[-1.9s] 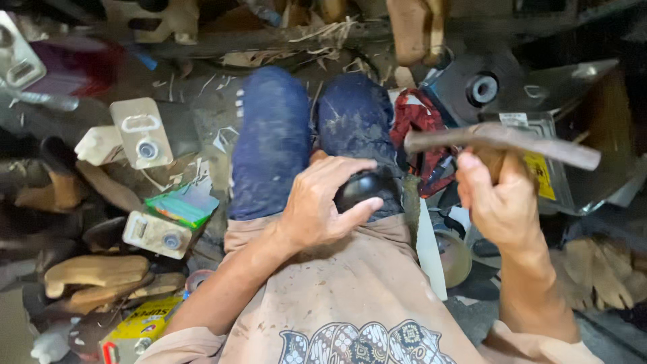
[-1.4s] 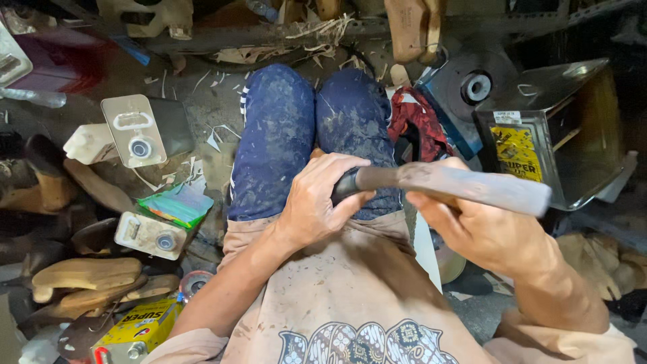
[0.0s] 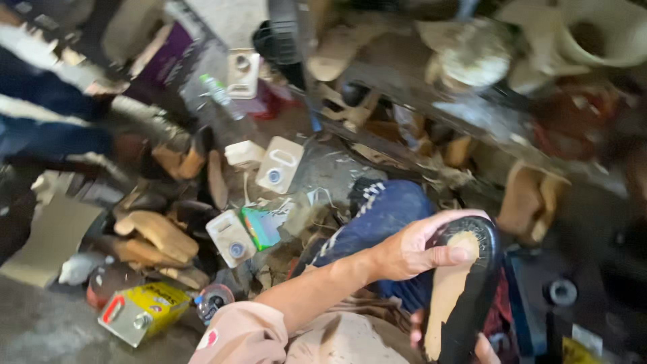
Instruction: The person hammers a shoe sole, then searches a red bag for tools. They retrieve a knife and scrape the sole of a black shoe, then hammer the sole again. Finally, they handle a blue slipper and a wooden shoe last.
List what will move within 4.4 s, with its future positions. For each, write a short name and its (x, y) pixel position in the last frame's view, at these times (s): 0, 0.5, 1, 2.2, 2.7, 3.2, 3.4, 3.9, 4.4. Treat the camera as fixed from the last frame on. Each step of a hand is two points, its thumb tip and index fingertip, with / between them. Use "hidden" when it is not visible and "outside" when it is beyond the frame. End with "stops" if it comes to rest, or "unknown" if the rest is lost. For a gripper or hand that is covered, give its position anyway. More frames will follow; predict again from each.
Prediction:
black shoe on a wooden last: (460, 288) (467, 287) (472, 286) (496, 335) (491, 332) (440, 319) stops
black rubber sole: (285, 28) (285, 28) (275, 76) (357, 285) (364, 288) (416, 287) (423, 293) (417, 287) (431, 330)
steel knife: hidden hidden hidden hidden hidden outside outside outside (439, 307)
left hand: (464, 255)/(484, 216) (282, 74)/(286, 83) (290, 110)/(281, 108) (314, 224)/(366, 210) (317, 233)/(370, 212) (373, 250)/(400, 211) (367, 231)/(403, 214) (374, 222)/(410, 217) (370, 258)/(413, 240)

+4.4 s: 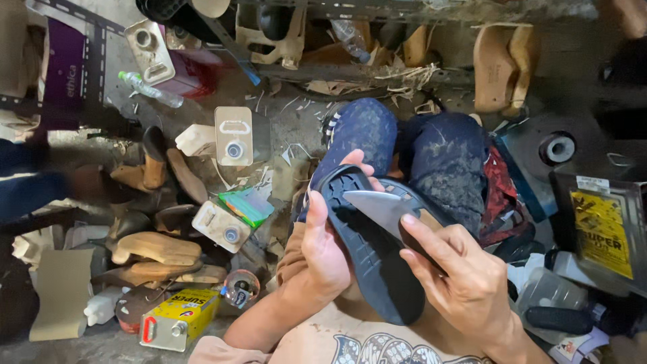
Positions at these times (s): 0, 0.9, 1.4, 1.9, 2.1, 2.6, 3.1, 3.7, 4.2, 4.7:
black rubber sole: (371, 246) (361, 275) (382, 260) (389, 260) (343, 235) (328, 220) (341, 217) (328, 164) (329, 154) (329, 149)
steel knife: (399, 214) (389, 226) (398, 195) (389, 172) (492, 102) outside outside stops
left hand: (311, 194)/(356, 156) (321, 218)/(370, 185) (344, 199)/(374, 164) (338, 200)/(362, 169) (301, 166)/(337, 148) (303, 183)/(329, 170) (329, 155)/(350, 149) (315, 144)/(333, 149) (319, 139)/(333, 146) (323, 140)/(339, 143)
right hand: (409, 251)/(412, 219) (409, 251)/(405, 228) (400, 213)/(393, 197) (402, 201)/(400, 183) (570, 113)/(572, 129) outside (456, 179)/(452, 161) outside outside outside

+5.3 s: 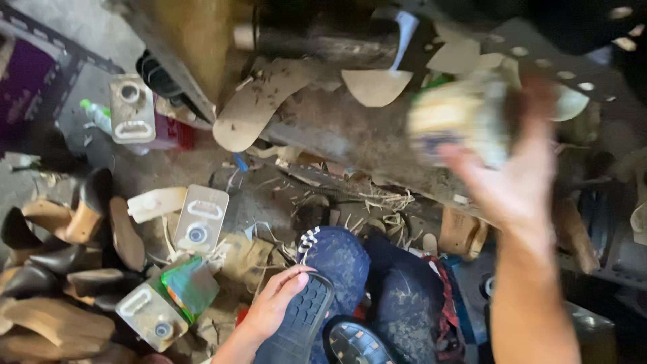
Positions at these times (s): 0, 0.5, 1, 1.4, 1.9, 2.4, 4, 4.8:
black rubber sole: (298, 326) (292, 319) (281, 315) (276, 318) (293, 316) (304, 335) outside outside
glue-stained white tub: (460, 123) (433, 161) (367, 112) (367, 112) hidden hidden hidden hidden
red camouflage bag: (449, 308) (449, 308) (449, 308) (449, 308) (449, 308) (440, 314) (483, 361) (465, 341)
left hand: (306, 276)/(319, 276) (302, 274)/(316, 279) (291, 274)/(308, 276) (293, 267)/(304, 270) (319, 276)/(320, 276) (334, 283)/(332, 278) (437, 341)/(459, 328) (410, 304)/(436, 293)
right hand: (444, 148)/(526, 78) (400, 189)/(461, 125) (429, 264)/(431, 256) outside (417, 345)/(454, 334) (432, 342)/(447, 345) outside/(445, 343) outside/(409, 345)

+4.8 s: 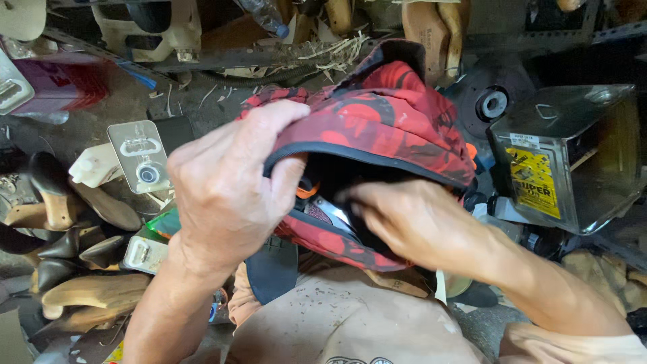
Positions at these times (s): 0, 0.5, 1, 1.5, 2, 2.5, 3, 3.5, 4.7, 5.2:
red camouflage bag: (364, 157) (345, 165) (359, 142) (362, 122) (356, 117) (333, 113) (310, 114) (311, 118) (319, 126) (321, 145)
left hand: (286, 143)/(300, 110) (291, 164)/(297, 130) (319, 154)/(314, 114) (311, 137)/(318, 82) (310, 136)/(319, 80) (298, 132)/(315, 97) (312, 146)/(332, 129) (290, 147)/(314, 135) (277, 161)/(302, 144) (287, 186)/(304, 157)
right hand: (362, 206)/(341, 193) (390, 126)/(396, 101) (447, 100)/(408, 83) (425, 112)/(379, 95) (428, 99)/(406, 81) (413, 162)/(390, 135) (417, 199)/(386, 175) (411, 174)/(381, 158) (391, 170)/(369, 147) (395, 172)/(360, 167)

